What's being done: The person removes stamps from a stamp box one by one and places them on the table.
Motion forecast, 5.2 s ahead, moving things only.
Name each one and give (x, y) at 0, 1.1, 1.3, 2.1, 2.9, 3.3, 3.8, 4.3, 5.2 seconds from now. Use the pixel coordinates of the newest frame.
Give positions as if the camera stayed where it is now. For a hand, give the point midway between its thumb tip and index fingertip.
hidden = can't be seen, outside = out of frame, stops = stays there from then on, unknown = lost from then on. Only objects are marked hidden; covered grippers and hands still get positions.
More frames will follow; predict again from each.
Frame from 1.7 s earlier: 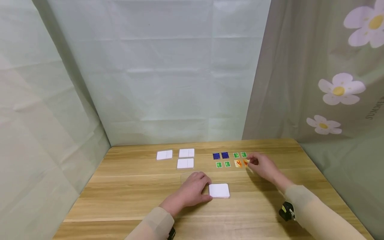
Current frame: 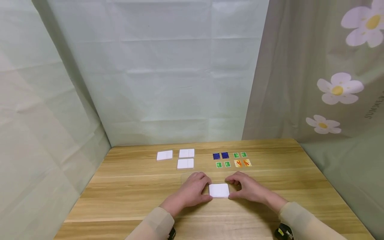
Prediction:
clear plastic box lid: (190, 177) (190, 177) (190, 177) (190, 177) (191, 179) (191, 180) (193, 181) (206, 183) (218, 187)
left hand: (205, 192) (204, 189) (200, 186) (182, 183) (181, 181) (181, 181) (184, 181) (196, 182) (208, 187)

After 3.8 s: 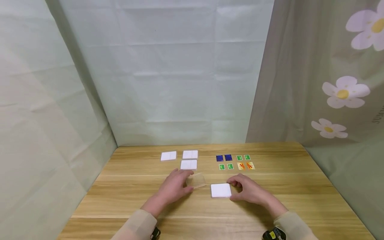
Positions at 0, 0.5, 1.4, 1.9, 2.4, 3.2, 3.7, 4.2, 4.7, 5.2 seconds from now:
clear plastic box lid: (196, 181) (208, 184) (220, 188) stops
left hand: (187, 181) (199, 183) (210, 188) stops

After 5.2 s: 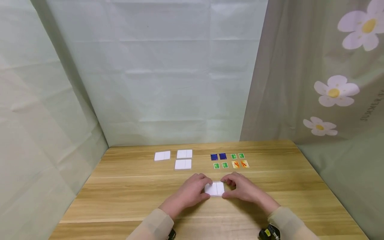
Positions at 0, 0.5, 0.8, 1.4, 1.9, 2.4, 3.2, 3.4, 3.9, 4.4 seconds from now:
clear plastic box lid: (214, 189) (211, 189) (207, 189) (201, 190) (194, 190) (185, 189) (169, 184) (165, 182) (161, 176) (161, 173)
white stamp box: (214, 189) (211, 190) (207, 190) (201, 191) (194, 191) (185, 190) (169, 185) (165, 182) (161, 177) (161, 174)
left hand: (204, 191) (201, 191) (198, 193) (192, 199) (185, 198) (177, 198) (162, 193) (158, 191) (155, 186) (155, 181)
right hand: (215, 190) (212, 191) (208, 193) (202, 192) (198, 191) (198, 190) (199, 187) (199, 186) stops

